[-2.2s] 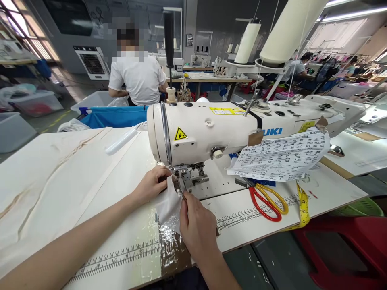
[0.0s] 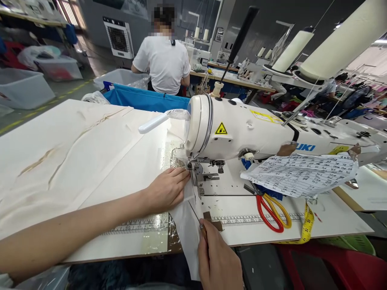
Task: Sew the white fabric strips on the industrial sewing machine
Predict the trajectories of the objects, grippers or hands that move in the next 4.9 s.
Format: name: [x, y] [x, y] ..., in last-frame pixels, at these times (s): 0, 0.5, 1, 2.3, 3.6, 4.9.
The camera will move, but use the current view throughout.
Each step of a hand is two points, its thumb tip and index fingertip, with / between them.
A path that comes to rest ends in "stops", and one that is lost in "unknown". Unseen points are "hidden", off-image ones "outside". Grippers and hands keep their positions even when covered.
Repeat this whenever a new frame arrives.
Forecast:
wooden-handled awl: [202, 228] [200, 218] [197, 210] [211, 219] [219, 221] [192, 185]
white fabric piece: [187, 223] [188, 221] [187, 213] [187, 193] [180, 162] [178, 152]
left hand: [185, 189]/[192, 177] [187, 193]/[193, 178] [187, 197]/[193, 183] [186, 194]/[191, 181] [186, 197]/[191, 183] [183, 183]/[188, 175]
right hand: [205, 238]/[199, 221] [205, 225]/[199, 213] [205, 217]/[196, 207] [206, 219]/[202, 210] [211, 218]/[210, 209] [189, 197]/[187, 186]

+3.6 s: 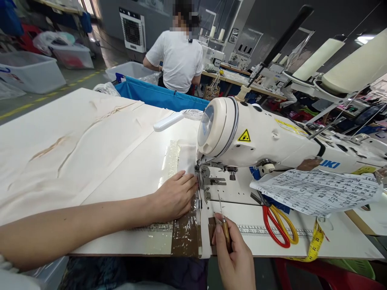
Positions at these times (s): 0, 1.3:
wooden-handled awl: [226, 229] [200, 188]
white fabric piece: [188, 163] [187, 152]
left hand: [193, 199]/[198, 185] [190, 184]/[195, 176]
right hand: [218, 225]/[216, 214] [196, 200]/[194, 188]

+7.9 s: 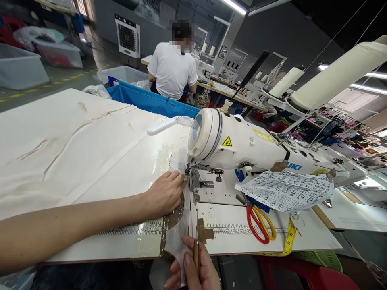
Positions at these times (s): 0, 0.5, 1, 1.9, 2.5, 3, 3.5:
wooden-handled awl: hidden hidden [195, 247] [205, 232] [198, 209] [193, 193] [192, 191]
white fabric piece: [180, 227] [179, 223] [179, 219] [186, 219] [187, 206] [185, 187] [185, 185]
left hand: [181, 194]/[184, 184] [181, 189]/[186, 178] [183, 196]/[186, 185] [183, 180]/[182, 181] [183, 176]/[183, 178] [185, 176]/[184, 178] [185, 173]/[186, 176]

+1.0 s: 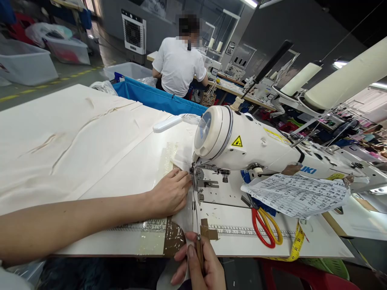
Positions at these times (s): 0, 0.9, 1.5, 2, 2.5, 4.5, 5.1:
wooden-handled awl: [199, 248] [210, 235] [203, 210] [197, 193] [197, 191] hidden hidden
white fabric piece: [183, 219] [190, 219] [192, 206] [190, 186] [190, 184] [192, 236] [188, 240]
left hand: [187, 195]/[191, 184] [188, 179]/[186, 180] [188, 175]/[188, 177] [190, 175]/[189, 178] [190, 173]/[190, 176] [182, 187]/[192, 184] [179, 186]/[192, 182]
right hand: [191, 239]/[185, 233] [199, 230]/[189, 220] [204, 212]/[199, 199] [199, 201]/[196, 192] [199, 201]/[194, 192] unknown

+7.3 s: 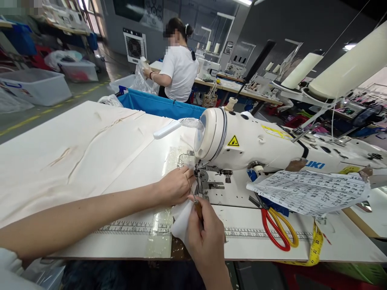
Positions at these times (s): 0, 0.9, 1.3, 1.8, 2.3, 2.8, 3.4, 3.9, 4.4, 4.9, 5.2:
wooden-handled awl: [198, 207] [203, 198] [202, 195] [201, 194] [200, 194] [199, 195] [206, 250] [207, 246] [207, 239] [206, 229] [203, 221]
white fabric piece: [183, 216] [188, 200] [188, 197] [187, 199] [187, 196] [186, 203] [191, 234] [191, 233] [192, 230] [194, 220] [192, 216]
left hand: [191, 188]/[192, 184] [189, 173]/[190, 178] [190, 172]/[190, 177] [188, 175]/[192, 176] [192, 173]/[190, 177] [189, 176]/[194, 182] [190, 194]/[197, 185] [190, 196]/[199, 185] [191, 202]/[199, 190] [191, 202]/[199, 190] [190, 196]/[198, 186]
right hand: [197, 209]/[189, 198] [206, 203]/[200, 192] [206, 201]/[201, 191] [203, 200]/[201, 190] [202, 201]/[200, 190] [201, 204]/[201, 195] [211, 259]/[200, 238] [211, 257]/[202, 236] [210, 248]/[203, 231] [210, 238]/[201, 223] [209, 229]/[199, 216]

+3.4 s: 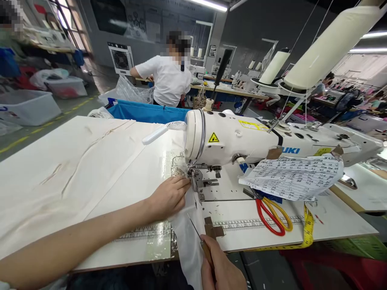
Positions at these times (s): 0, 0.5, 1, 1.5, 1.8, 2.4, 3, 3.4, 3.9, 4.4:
wooden-handled awl: [204, 246] [205, 242] [204, 235] [202, 225] [199, 217] [199, 216] [215, 224] [217, 227] [219, 227] [202, 220]
white fabric piece: [189, 232] [189, 231] [190, 228] [190, 218] [189, 215] [187, 209] [185, 186] [180, 173] [180, 167] [179, 161]
left hand: [185, 194]/[192, 185] [185, 196]/[193, 184] [187, 202]/[194, 189] [186, 201]/[194, 189] [185, 196]/[192, 185] [188, 197]/[190, 189] [189, 203]/[192, 191] [188, 203]/[193, 191] [189, 204]/[193, 191] [187, 195]/[190, 185]
right hand: [209, 253]/[199, 235] [209, 252]/[200, 233] [208, 242]/[200, 227] [207, 233]/[197, 219] [205, 224]/[194, 214] [199, 219]/[193, 211] [211, 229]/[206, 220] [211, 225]/[208, 220] [212, 225]/[210, 218] [197, 216]/[190, 208]

